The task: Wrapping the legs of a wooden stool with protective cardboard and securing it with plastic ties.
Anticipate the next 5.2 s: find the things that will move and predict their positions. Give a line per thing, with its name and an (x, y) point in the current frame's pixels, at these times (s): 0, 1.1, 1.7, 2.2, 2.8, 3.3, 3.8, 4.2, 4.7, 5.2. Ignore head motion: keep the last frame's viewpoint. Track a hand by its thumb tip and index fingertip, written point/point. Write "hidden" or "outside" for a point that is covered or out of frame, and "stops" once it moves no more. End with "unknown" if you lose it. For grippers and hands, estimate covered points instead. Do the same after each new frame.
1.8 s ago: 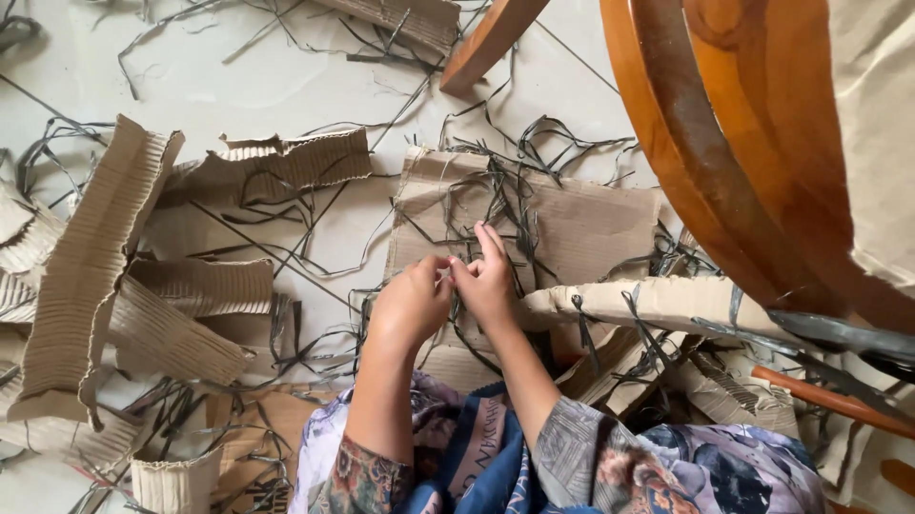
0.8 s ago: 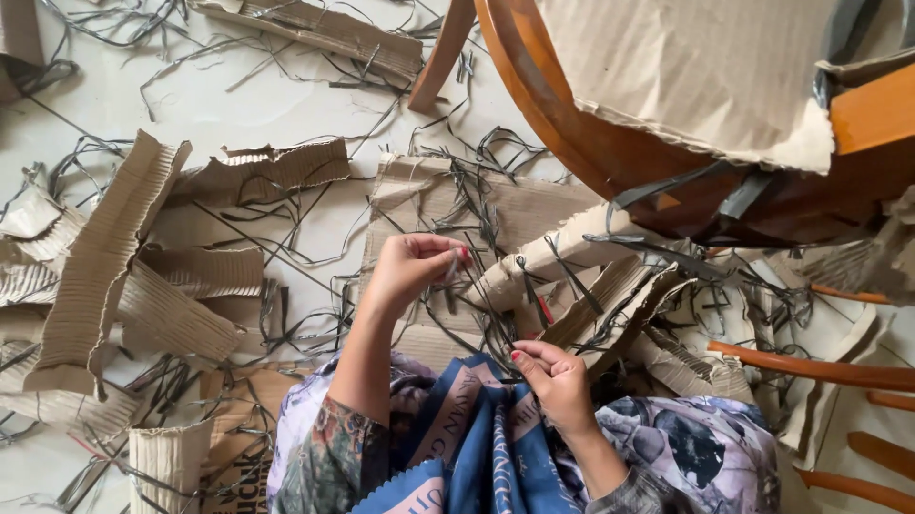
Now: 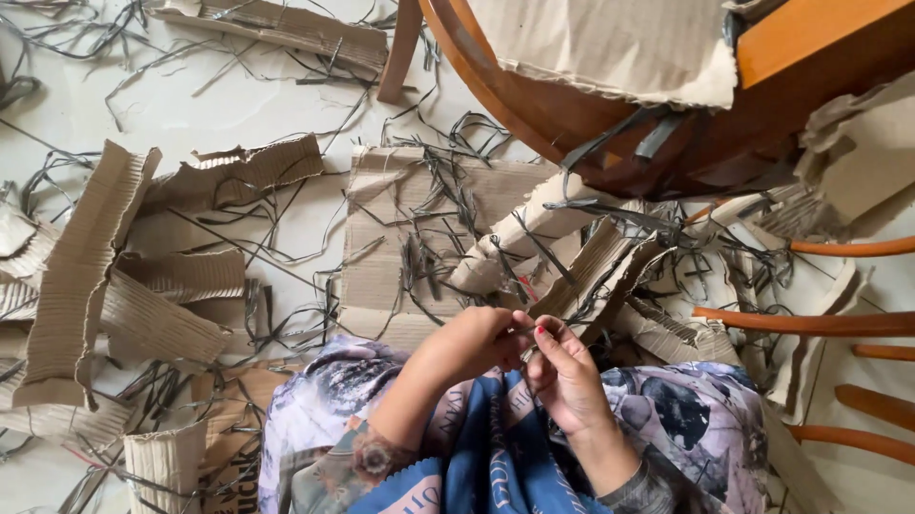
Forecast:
thin gray plastic tie: (528, 340) (500, 310) (595, 245) (495, 224) (490, 258) (485, 291) (476, 281) (479, 280) (485, 276) (484, 270)
left hand: (519, 345)/(514, 347) (456, 290)/(466, 298) (483, 252)/(473, 210) (481, 244)/(491, 217) (469, 261)/(467, 257) (479, 293)/(477, 288) (475, 289)/(479, 283) (475, 285)/(479, 280) (478, 281)/(475, 281) (477, 276)/(475, 257)
right hand: (542, 335)/(539, 323) (539, 338)/(534, 336) (604, 258)/(601, 253) (533, 236)/(529, 224) (515, 280)/(509, 280) (498, 298)/(490, 300) (450, 301)/(444, 311) (479, 283)/(489, 289) (478, 280)/(488, 276) (487, 285)/(496, 282)

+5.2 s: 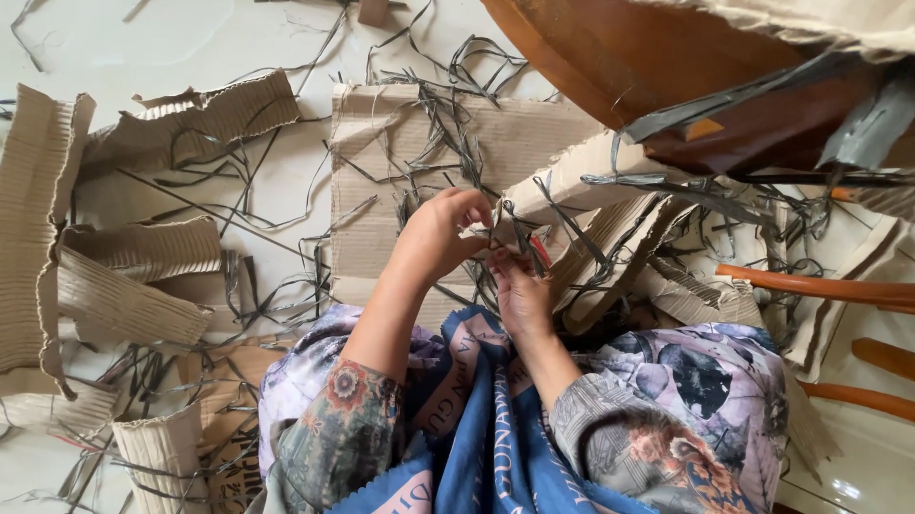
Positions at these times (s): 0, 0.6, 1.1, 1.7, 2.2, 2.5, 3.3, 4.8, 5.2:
left hand: (487, 245)/(485, 222) (461, 223)/(469, 231) (464, 197)/(474, 201) (466, 190)/(477, 193) (469, 191)/(475, 204) (493, 233)/(485, 229) (497, 235)/(491, 233) (488, 242)/(485, 238) (484, 235)/(484, 240)
right hand: (495, 251)/(505, 248) (484, 259)/(481, 260) (478, 261)/(482, 268) (483, 267)/(484, 272) (497, 263)/(498, 269) (490, 266)/(495, 271) (501, 268)/(495, 277) (488, 236)/(498, 239) (489, 245)/(490, 240)

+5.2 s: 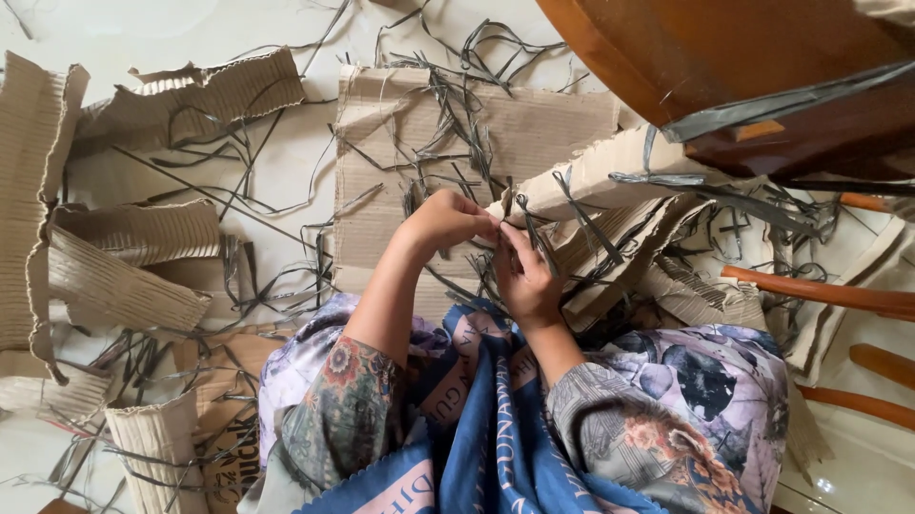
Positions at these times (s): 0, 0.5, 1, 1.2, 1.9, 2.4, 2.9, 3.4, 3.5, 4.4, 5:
left hand: (493, 226)/(492, 231) (493, 229)/(494, 224) (496, 227)/(493, 227) (495, 224)/(490, 226) (482, 183)/(482, 180) (425, 170)/(426, 161) (460, 269)/(457, 267) (552, 446)/(544, 412) (553, 447)/(546, 413) (533, 396)/(516, 374) (527, 345)/(507, 319)
right hand: (497, 237)/(499, 231) (504, 232)/(501, 228) (501, 229)/(503, 224) (497, 231)/(503, 226) (505, 249)/(509, 249) (475, 295)/(477, 291) (503, 347)/(499, 341) (572, 374)/(564, 369) (567, 370)/(559, 365) (537, 290)/(535, 291) (580, 329)/(578, 324)

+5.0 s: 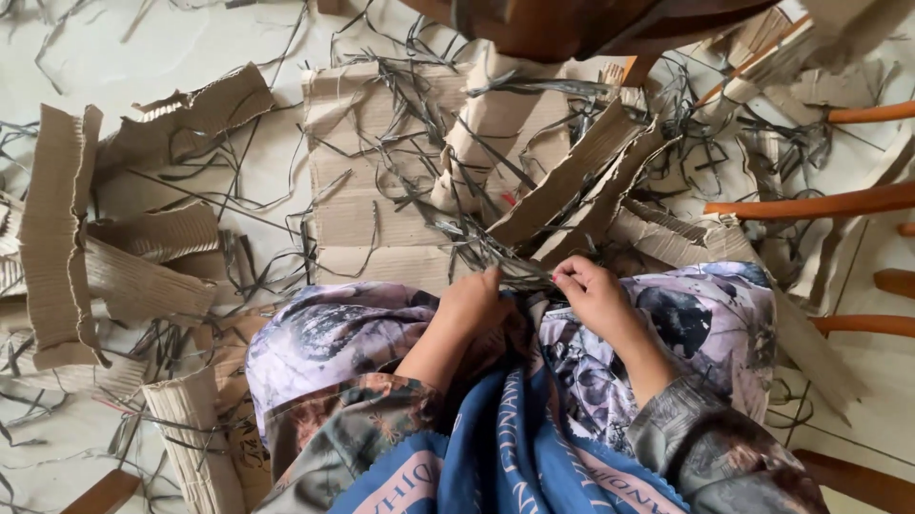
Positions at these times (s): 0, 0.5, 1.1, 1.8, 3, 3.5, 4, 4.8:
thin gray plastic tie: hidden hidden hidden (491, 275) (505, 288) (557, 318) (507, 293) (491, 238)
folded corrugated cardboard strip: (583, 186) (583, 186) (583, 186) (583, 186) (583, 186) (583, 186) (583, 186) (613, 196)
left hand: (508, 305)/(491, 285) (491, 272)/(485, 236) (478, 278)/(478, 266) (478, 270)/(476, 264) (509, 265)/(520, 246) (555, 321)/(559, 296) (467, 272)/(466, 245) (473, 259)/(471, 241)
right hand: (555, 281)/(554, 277) (530, 280)/(534, 287) (585, 233)/(571, 220) (501, 283)/(502, 281) (525, 351)/(531, 337) (553, 334)/(546, 324) (566, 284)/(559, 283) (509, 228)/(512, 224)

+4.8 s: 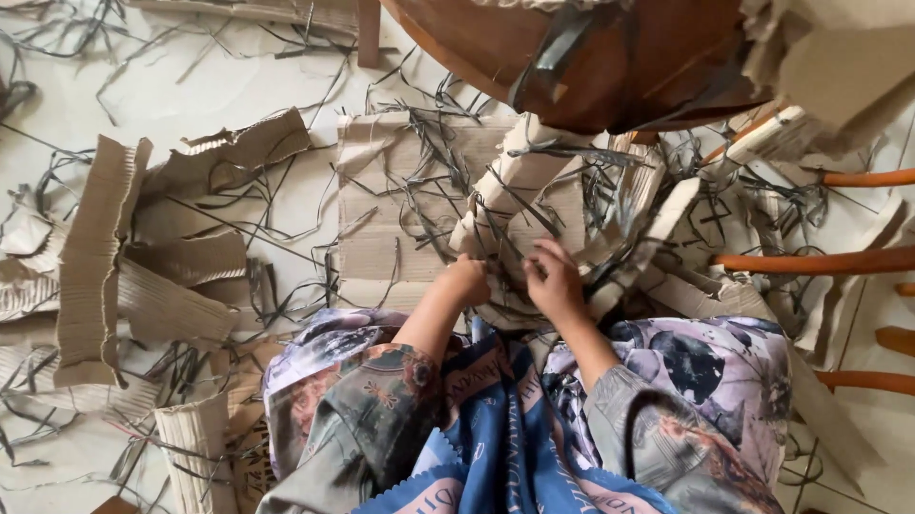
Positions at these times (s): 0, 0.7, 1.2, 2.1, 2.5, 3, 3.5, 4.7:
thin gray plastic tie: (506, 271) (490, 244) (524, 232) (556, 298) (532, 285) (553, 236) (608, 184) (495, 256)
folded corrugated cardboard strip: (632, 236) (606, 232) stops
left hand: (487, 290)/(486, 273) (467, 242)/(466, 225) (474, 245)/(469, 223) (544, 291)/(544, 288) (520, 287)/(521, 288) (446, 237)/(442, 231) (447, 185)/(442, 137) (469, 255)/(473, 255)
right hand: (525, 262)/(528, 259) (508, 253)/(509, 250) (580, 222)/(576, 222) (580, 271)/(587, 260) (534, 288)/(531, 283) (658, 241)/(659, 234) (612, 169)/(613, 179) (515, 249)/(518, 249)

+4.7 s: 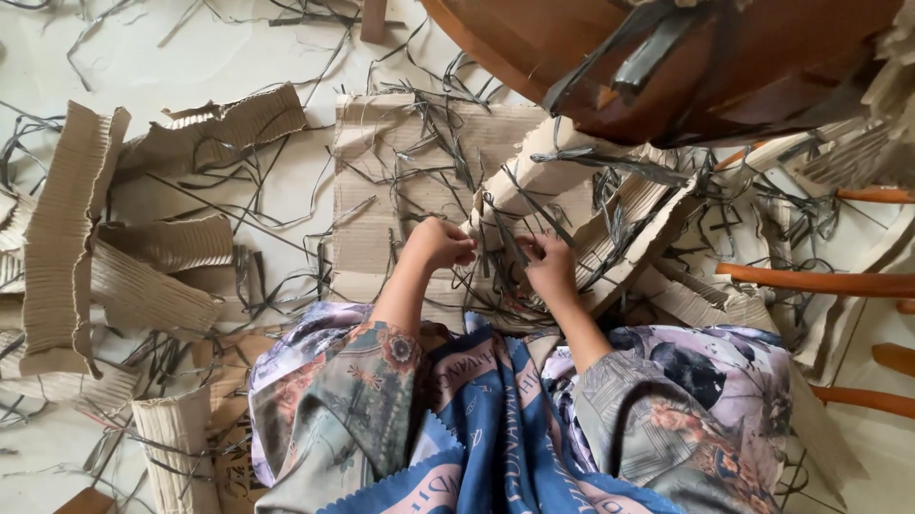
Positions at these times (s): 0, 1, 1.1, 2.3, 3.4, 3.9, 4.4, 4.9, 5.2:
thin gray plastic tie: (496, 250) (528, 239) (528, 240) (484, 252) (485, 248) (472, 248) (477, 243) (481, 240) (485, 249)
left hand: (469, 248)/(472, 247) (513, 236)/(503, 243) (512, 236)/(503, 245) (475, 243)/(472, 235) (475, 241)/(474, 233) (470, 245)/(473, 235) (474, 246)/(474, 239) (459, 241)/(465, 236) (459, 238)/(463, 235)
right hand: (518, 243)/(521, 243) (555, 227)/(552, 224) (549, 232)/(545, 231) (449, 268)/(452, 263) (467, 290)/(482, 287) (463, 249)/(471, 252) (481, 238)/(474, 250) (484, 245)/(504, 229) (463, 271)/(481, 258)

